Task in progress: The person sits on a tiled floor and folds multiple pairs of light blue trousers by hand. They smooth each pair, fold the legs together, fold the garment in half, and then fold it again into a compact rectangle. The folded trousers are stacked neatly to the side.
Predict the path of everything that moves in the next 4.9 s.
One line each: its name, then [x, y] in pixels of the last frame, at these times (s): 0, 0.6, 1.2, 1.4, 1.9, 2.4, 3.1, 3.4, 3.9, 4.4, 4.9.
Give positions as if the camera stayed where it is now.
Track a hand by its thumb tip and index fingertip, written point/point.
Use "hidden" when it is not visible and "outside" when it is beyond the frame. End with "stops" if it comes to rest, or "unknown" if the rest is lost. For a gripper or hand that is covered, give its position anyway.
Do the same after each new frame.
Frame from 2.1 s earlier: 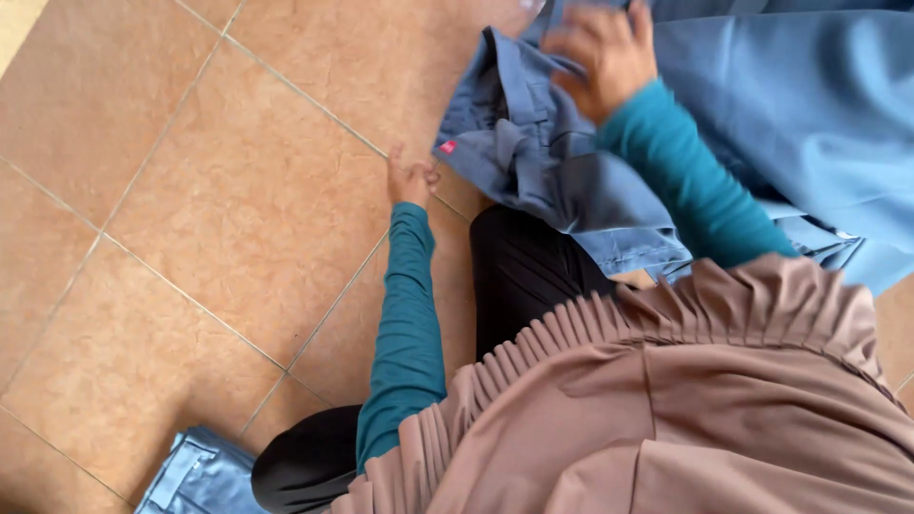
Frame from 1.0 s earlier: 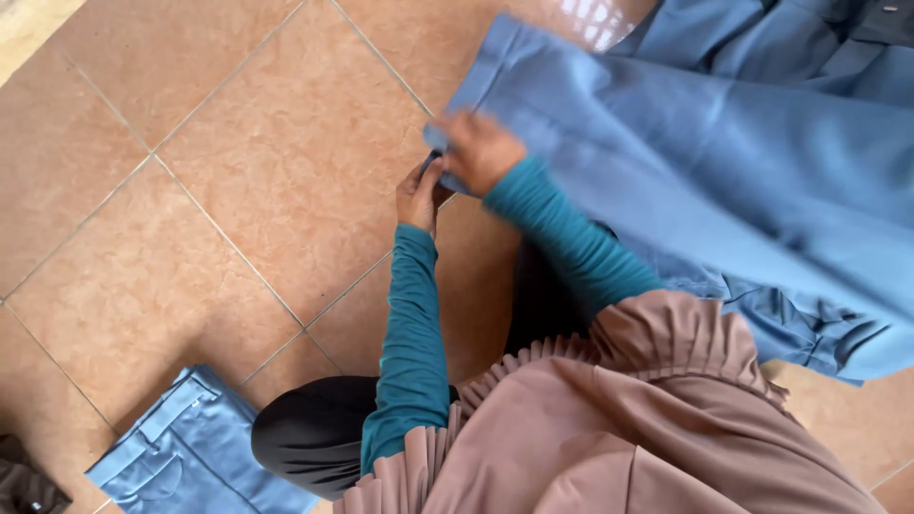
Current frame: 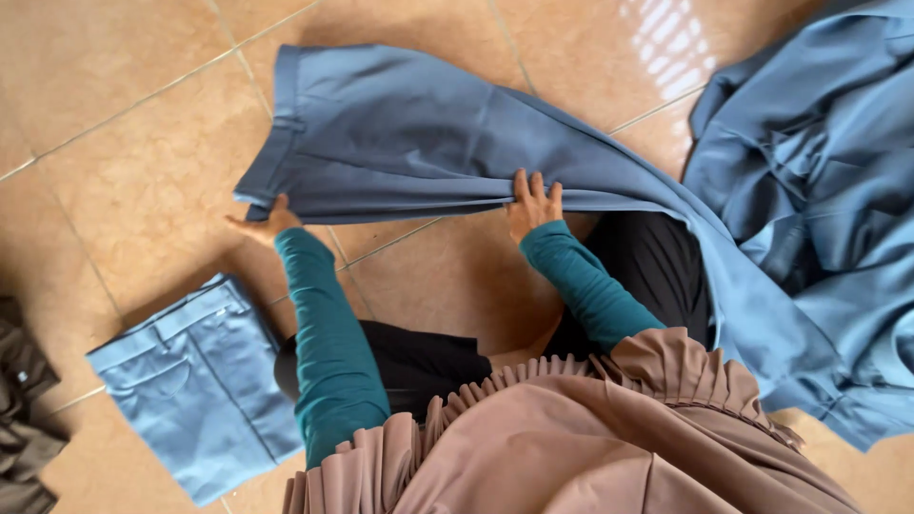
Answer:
light blue trousers: [521, 150] [426, 182] [418, 178] [416, 174] [403, 187] [401, 198] [315, 190] [338, 207] [322, 215] [275, 246] [341, 221]
left hand: [286, 192]/[224, 213] [248, 266]/[233, 263] [371, 197]/[397, 210] [371, 177]/[379, 189] [382, 238]/[393, 253] [449, 222]/[485, 238] [221, 210]/[256, 191] [225, 281]/[250, 267] [240, 289]/[271, 300] [243, 302]/[282, 296] [248, 283]/[283, 294]
right hand: [506, 204]/[514, 202] [480, 220]/[481, 225] [562, 158]/[550, 167] [559, 131]/[558, 143] [546, 218]/[550, 224] [514, 232]/[526, 234] [511, 160]/[495, 141] [515, 241]/[496, 234] [450, 162]/[465, 140] [416, 136]/[411, 111] [549, 196]/[558, 170]

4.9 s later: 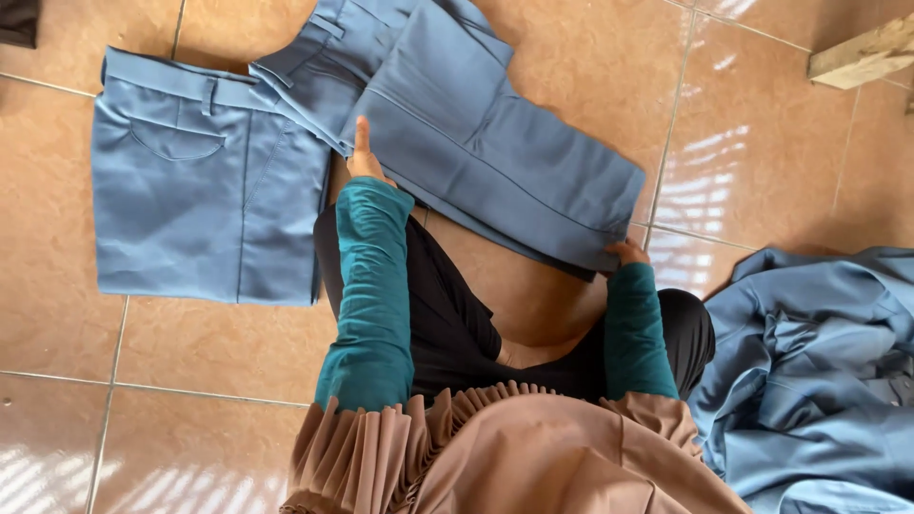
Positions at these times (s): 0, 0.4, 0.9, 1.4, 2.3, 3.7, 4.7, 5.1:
light blue trousers: [450, 136] [448, 129] [477, 127] [470, 129] [478, 133] [491, 135] [564, 173] [543, 170]
left hand: [362, 117]/[354, 153] [369, 135]/[321, 144] [426, 154]/[401, 168] [388, 155]/[367, 164] [416, 170]/[378, 179] [466, 176]/[460, 189] [546, 277]/[548, 235] [568, 285]/[550, 282]
right hand: [604, 245]/[617, 232] [586, 218]/[601, 218] [633, 232]/[643, 237] [624, 243]/[638, 244] [631, 244]/[656, 244] [574, 198]/[584, 178] [751, 271]/[755, 252] [588, 182]/[618, 142]

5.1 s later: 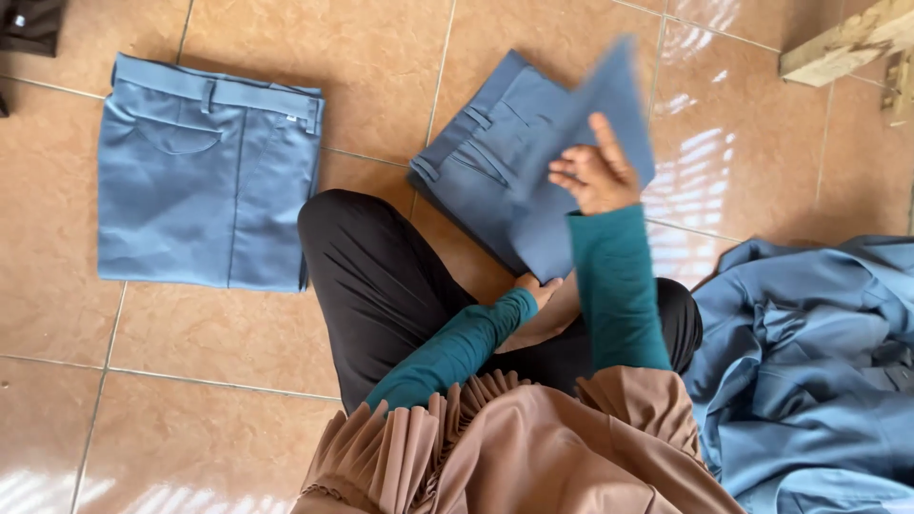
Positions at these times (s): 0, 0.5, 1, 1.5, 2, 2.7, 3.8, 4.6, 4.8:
light blue trousers: [536, 164] [520, 164] [523, 160] [538, 160] [497, 120] [509, 171] [507, 144] [222, 164] [222, 160]
left hand: [565, 278]/[548, 278] [463, 185]/[437, 196] [435, 164]/[403, 148] [471, 177]/[451, 179] [621, 100]/[567, 47] [441, 168]/[414, 148] [452, 110]/[423, 106] [149, 176]/[127, 186] [148, 166]/[120, 175]
right hand: [577, 168]/[603, 131] [549, 248]/[553, 225] [528, 246]/[536, 226] [515, 269]/[547, 221] [542, 253]/[540, 242] [557, 234]/[569, 231] [543, 154]/[561, 139] [291, 193]/[321, 162] [293, 196]/[323, 165]

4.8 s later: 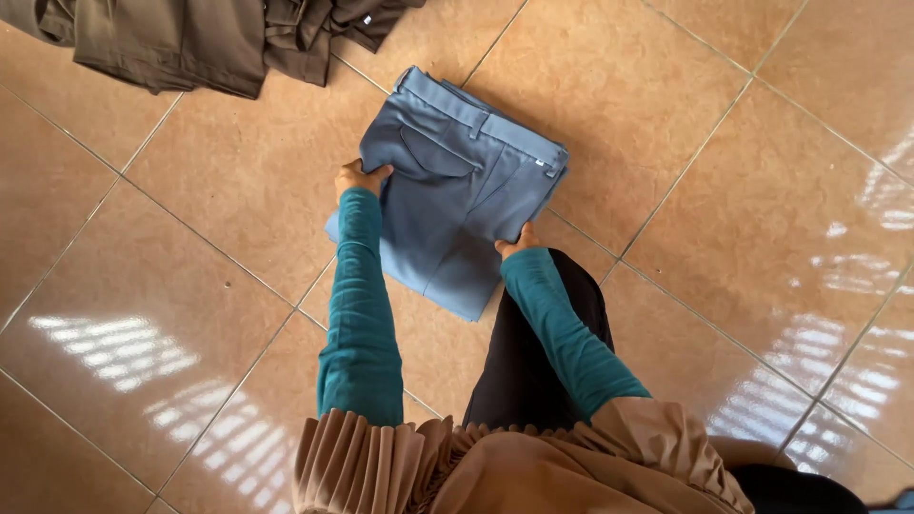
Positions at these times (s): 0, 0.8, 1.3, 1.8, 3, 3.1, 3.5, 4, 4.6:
left hand: [395, 169]/[369, 165] [448, 128]/[463, 95] [473, 107]/[478, 90] [530, 156]/[515, 124] [587, 185]/[578, 150] [607, 197]/[600, 162] [687, 267]/[684, 233] [865, 460]/[886, 429] outside
right hand: [494, 241]/[527, 223] [536, 160]/[551, 137] [556, 155]/[560, 138] [537, 156]/[549, 129] [591, 185]/[611, 160] [611, 197]/[632, 174] [689, 268]/[718, 253] [869, 466]/[903, 471] outside

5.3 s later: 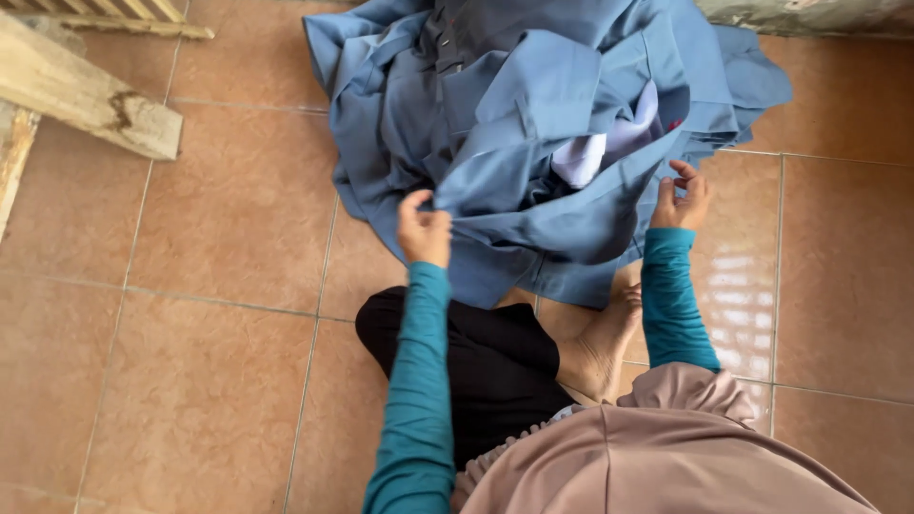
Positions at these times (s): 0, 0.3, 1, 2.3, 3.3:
light blue trousers: [578, 157] [493, 201] [480, 195] [368, 295] [380, 282]
left hand: [440, 217]/[426, 194] [258, 212]/[239, 200] [464, 295]/[460, 261] [258, 420]/[250, 437] [214, 390]/[223, 386]
right hand: [667, 179]/[671, 166] [569, 208]/[587, 174] [395, 205]/[373, 166] [297, 380]/[263, 375] [345, 338]/[342, 330]

